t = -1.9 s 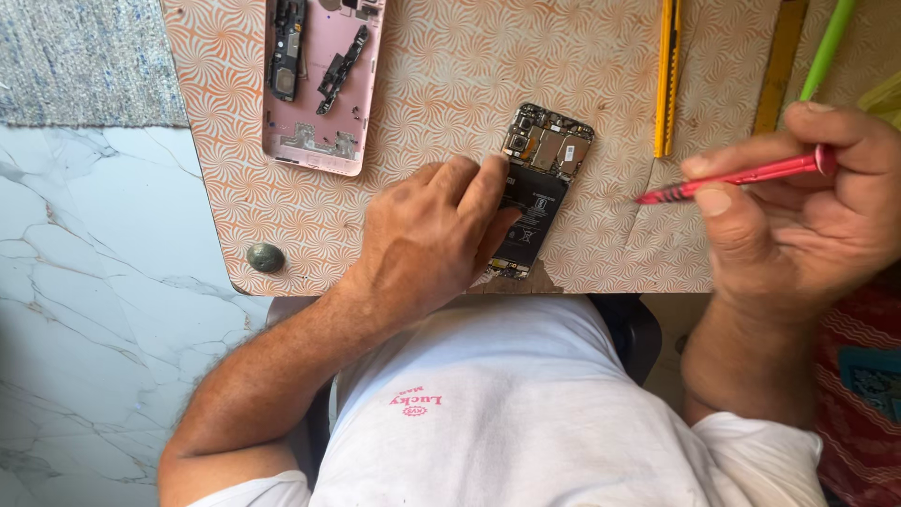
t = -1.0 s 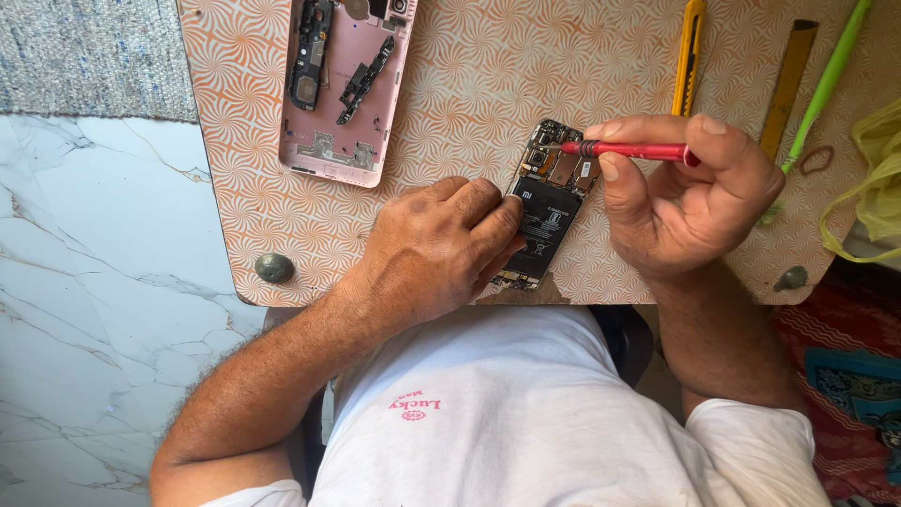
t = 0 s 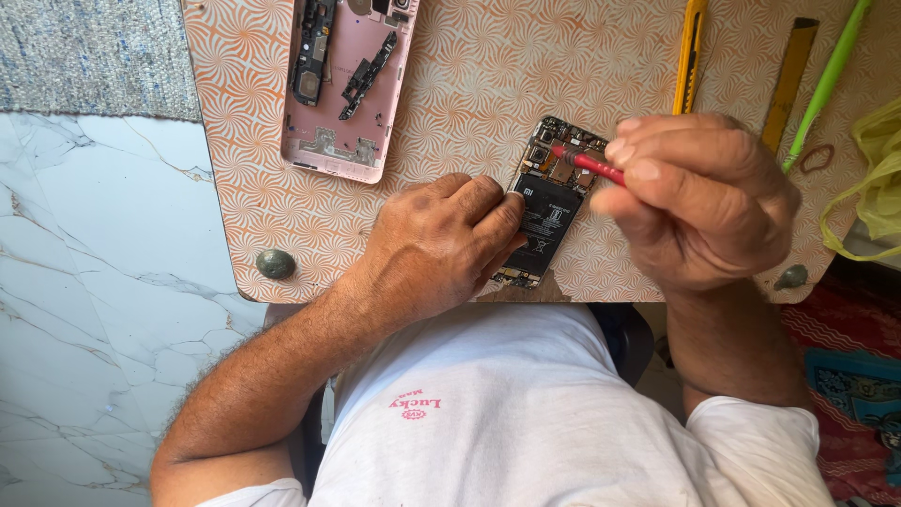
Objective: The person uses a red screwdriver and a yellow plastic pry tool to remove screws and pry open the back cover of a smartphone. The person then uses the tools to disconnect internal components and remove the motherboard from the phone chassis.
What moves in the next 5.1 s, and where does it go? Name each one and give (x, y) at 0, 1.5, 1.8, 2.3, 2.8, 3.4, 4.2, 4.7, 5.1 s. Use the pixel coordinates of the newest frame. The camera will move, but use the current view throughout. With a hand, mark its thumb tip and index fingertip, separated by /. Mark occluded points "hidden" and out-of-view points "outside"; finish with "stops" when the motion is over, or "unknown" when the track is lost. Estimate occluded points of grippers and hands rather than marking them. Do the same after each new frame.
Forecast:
red screwdriver: (597, 168) (600, 159) (592, 156) (586, 161) (588, 166) (578, 158) (594, 158) stops
right hand: (587, 211)/(631, 171) (607, 189)/(629, 169) (610, 183)/(631, 166) (595, 197)/(615, 180) (600, 192)/(612, 181) (598, 191)/(609, 178) (593, 206)/(622, 175) stops

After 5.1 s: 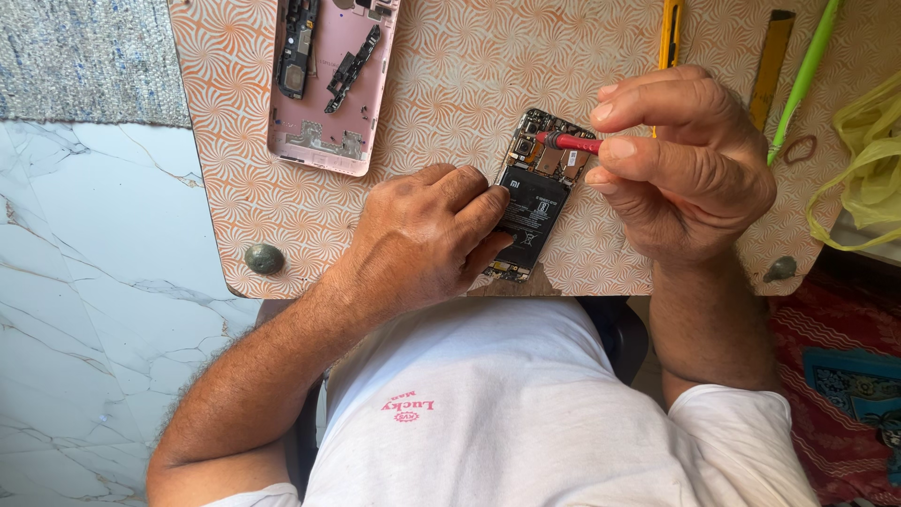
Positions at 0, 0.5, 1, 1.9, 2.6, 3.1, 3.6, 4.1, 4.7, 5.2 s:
red screwdriver: (583, 144) (588, 146) (587, 146) (581, 141) (616, 131) (605, 137) (613, 135) (573, 176) (738, 181) (735, 177)
left hand: (509, 242)/(498, 206) (509, 244)/(500, 206) (509, 242)/(502, 199) (507, 244)/(499, 203) (507, 241)/(497, 198) (508, 237)/(499, 199) (506, 231)/(497, 195) (495, 194)/(483, 178) (394, 223)/(392, 214) (362, 230)/(360, 227)
right hand: (582, 191)/(608, 157) (584, 188)/(612, 163) (592, 176)/(617, 152) (581, 180)/(607, 145) (620, 147)/(652, 114) (602, 153)/(635, 120) (614, 153)/(659, 118) (594, 195)/(625, 152) (762, 192)/(741, 184) (730, 201)/(748, 183)

